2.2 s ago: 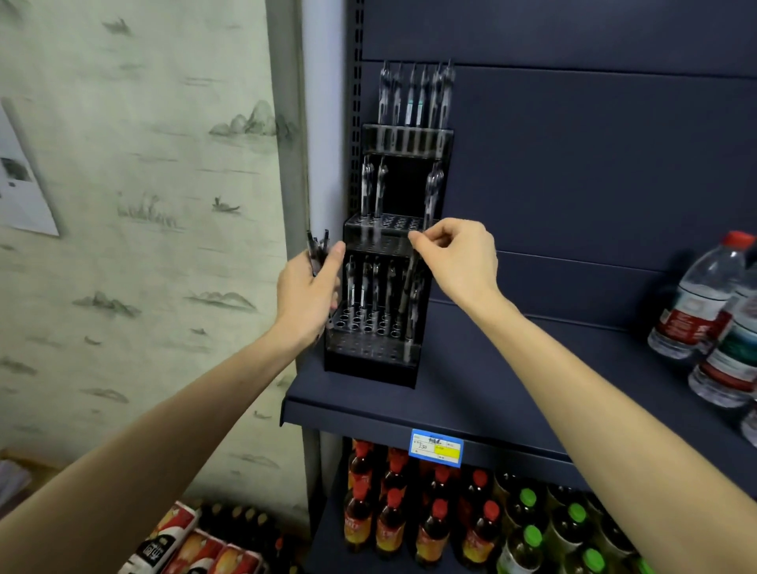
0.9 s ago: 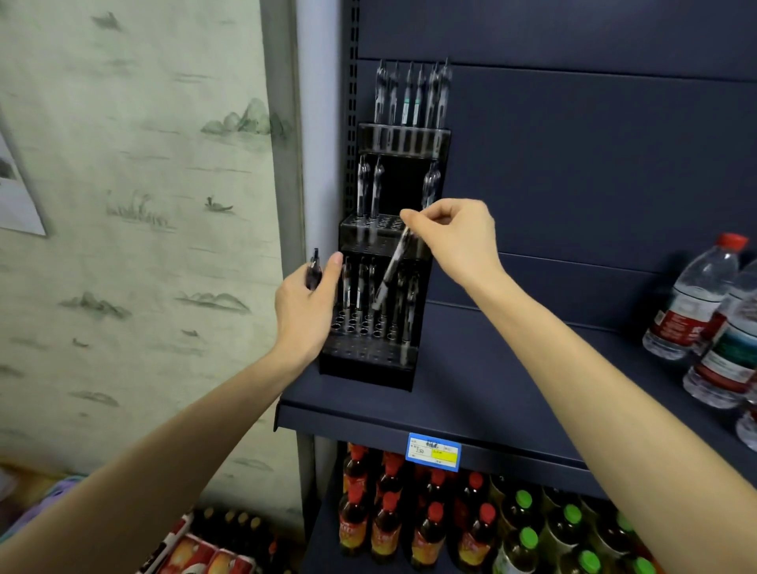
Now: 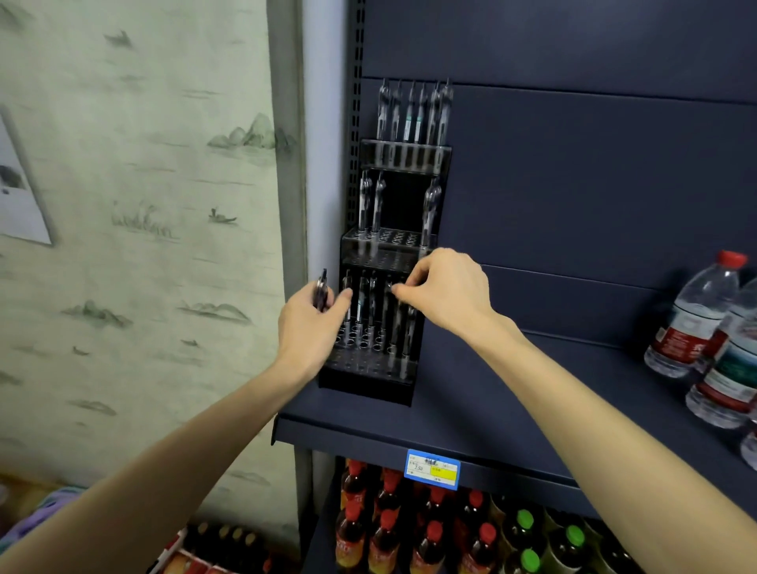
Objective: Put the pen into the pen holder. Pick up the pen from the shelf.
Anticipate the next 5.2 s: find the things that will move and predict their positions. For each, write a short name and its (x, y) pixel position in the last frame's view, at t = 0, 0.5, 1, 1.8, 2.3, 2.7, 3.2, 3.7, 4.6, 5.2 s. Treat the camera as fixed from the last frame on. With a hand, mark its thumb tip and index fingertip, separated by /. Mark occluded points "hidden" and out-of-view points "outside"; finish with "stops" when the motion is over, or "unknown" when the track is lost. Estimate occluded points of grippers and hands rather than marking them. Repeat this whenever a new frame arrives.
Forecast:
black and clear gel pen: hidden (342, 297) (353, 287) (412, 286) (398, 309) (395, 327) hidden hidden hidden hidden
black and clear gel pen: (321, 292) (337, 297) (339, 285) (324, 263) (328, 268) (331, 271) (333, 305) (386, 279) (381, 315) hidden
left hand: (347, 290)/(327, 312) (370, 303)/(351, 301) (383, 296)/(346, 298) (316, 255)/(323, 256) (340, 257)/(338, 252) (327, 266)/(329, 264) (338, 278)/(333, 267) (318, 288)/(321, 288) (334, 300)/(338, 302) (438, 295)/(446, 300)
right hand: (393, 282)/(410, 295) (343, 271)/(352, 276) (366, 248)/(367, 258) (417, 247)/(417, 257) (402, 260)/(405, 270) (393, 291)/(399, 296) (349, 257)/(345, 255) (388, 230)/(389, 239) (384, 270)/(392, 283) (518, 280)/(503, 285)

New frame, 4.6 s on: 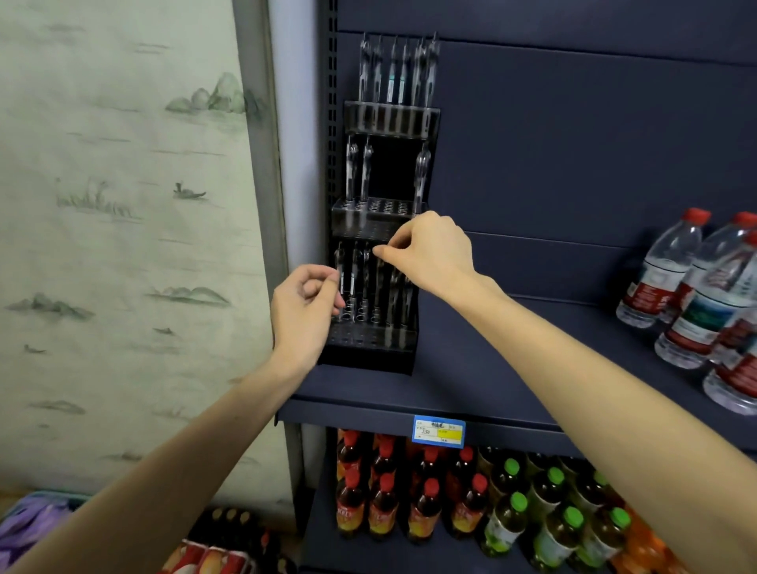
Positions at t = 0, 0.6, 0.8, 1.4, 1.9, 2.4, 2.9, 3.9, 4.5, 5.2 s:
left hand: (329, 275)/(334, 276) (441, 263)/(449, 268) (578, 295)/(585, 300) outside outside outside outside outside outside outside
right hand: (379, 241)/(387, 254) (517, 244)/(502, 250) (642, 286)/(629, 286) outside outside outside outside outside outside outside

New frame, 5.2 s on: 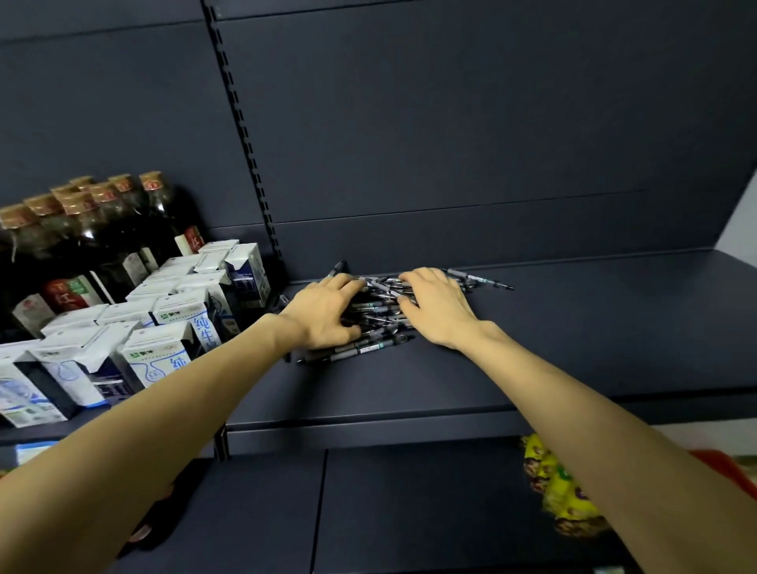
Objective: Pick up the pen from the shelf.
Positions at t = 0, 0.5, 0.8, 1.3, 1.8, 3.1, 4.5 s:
bunch of black gel pens: hidden hidden hidden hidden hidden (379, 341) (376, 310)
left hand: (358, 329)/(361, 285) (399, 309)/(399, 269) (398, 311)/(395, 285) (391, 316)/(395, 292) (384, 308)/(386, 299) (391, 355)/(362, 335) (370, 331)/(366, 308)
right hand: (404, 295)/(404, 276) (445, 288)/(445, 273) (453, 288)/(457, 272) (441, 294)/(448, 277) (434, 306)/(441, 286) (450, 315)/(459, 292) (454, 321)/(465, 303)

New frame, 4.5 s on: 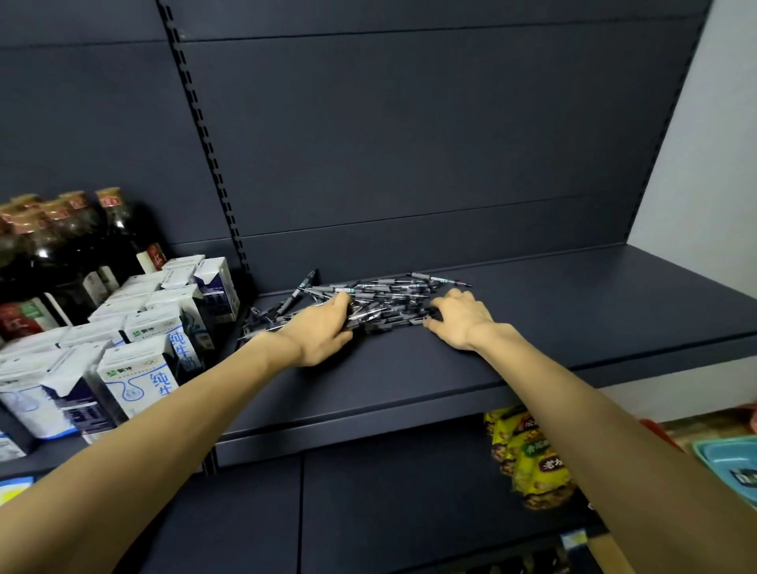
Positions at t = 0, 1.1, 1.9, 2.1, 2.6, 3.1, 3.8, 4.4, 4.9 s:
bunch of black gel pens: (352, 312) (334, 293) (318, 298) (319, 302) (314, 307) (313, 312) (327, 304) (280, 297) (275, 291)
black and clear gel pen: hidden (404, 309) (400, 290) (389, 292) hidden hidden hidden hidden hidden
small bunch of black gel pens: hidden hidden hidden hidden (380, 321) (397, 323) (412, 316) (405, 315) (404, 315)
left hand: (348, 332)/(342, 311) (340, 304)/(329, 302) (323, 313)/(318, 302) (323, 315)/(317, 302) (316, 321)/(313, 306) (316, 325)/(311, 313) (329, 317)/(326, 306) (288, 312)/(279, 314) (285, 307)/(275, 311)
right hand: (424, 317)/(432, 301) (430, 296)/(438, 296) (404, 254)/(406, 253) (386, 285)/(384, 279) (381, 327)/(385, 304) (399, 332)/(406, 316) (426, 319)/(432, 321) (411, 315)/(411, 311) (410, 319)/(417, 317)

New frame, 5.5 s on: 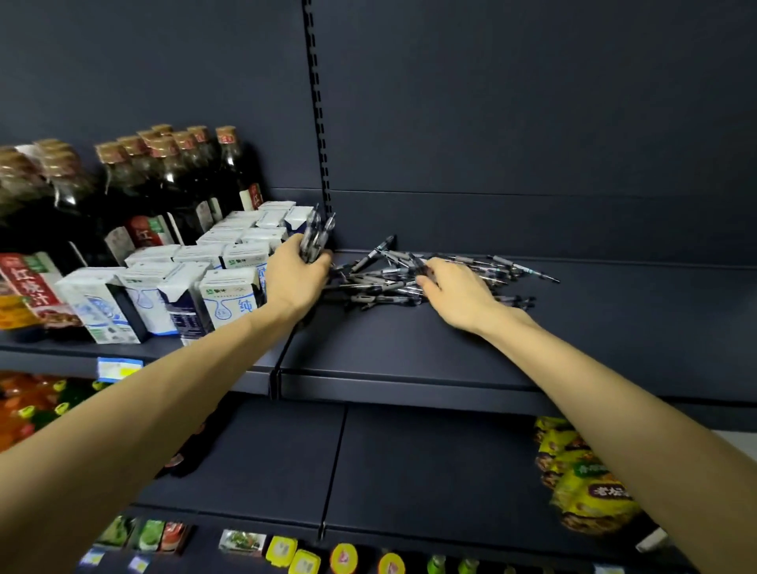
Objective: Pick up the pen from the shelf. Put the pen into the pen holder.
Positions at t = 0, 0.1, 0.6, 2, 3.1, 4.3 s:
bunch of black gel pens: (315, 239) (311, 241) (248, 167) outside outside outside
small bunch of black gel pens: (426, 275) (409, 271) (359, 208) outside outside outside
left hand: (325, 254)/(320, 257) (321, 253)/(317, 259) (283, 165)/(250, 183) outside outside outside
right hand: (418, 275)/(429, 286) (404, 272)/(416, 285) (346, 172)/(352, 189) outside outside outside

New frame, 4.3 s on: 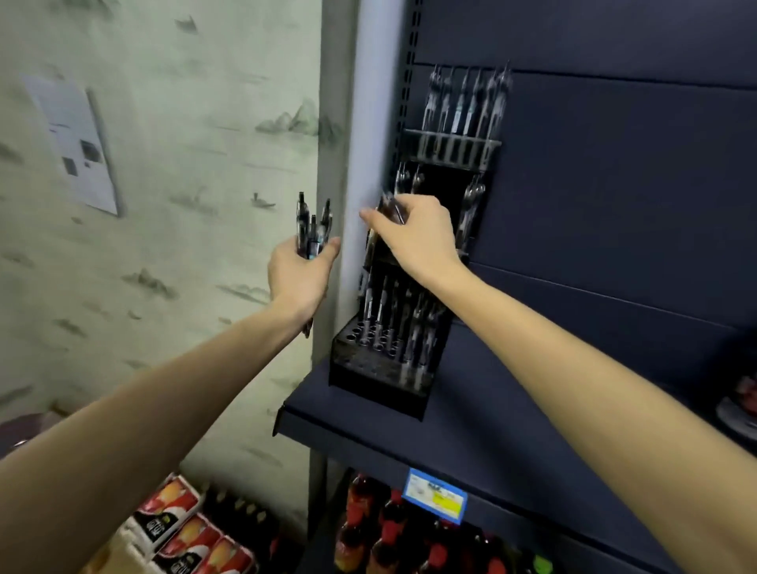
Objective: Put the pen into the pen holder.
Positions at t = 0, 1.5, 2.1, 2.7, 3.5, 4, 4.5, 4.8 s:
bunch of black gel pens: (311, 239) (343, 261) (328, 281) (337, 298) (307, 291) (320, 296) (326, 298) (340, 301)
small bunch of black gel pens: (377, 237) (439, 269) (408, 304) hidden hidden hidden hidden hidden
black and clear gel pen: hidden hidden hidden (351, 292) (385, 285) (394, 288) (387, 320) hidden
left hand: (336, 237)/(324, 257) (361, 263)/(354, 281) (351, 284)/(343, 299) (356, 310)/(346, 320) (331, 293)/(318, 312) (340, 308)/(319, 320) (341, 316)/(321, 322) (351, 323)/(332, 323)
right hand: (364, 207)/(394, 235) (434, 222)/(428, 254) (407, 263)/(424, 300) (367, 266)/(390, 262) (392, 242)/(396, 253) (403, 238)/(408, 251) (369, 262)/(392, 265) (338, 260)/(340, 276)

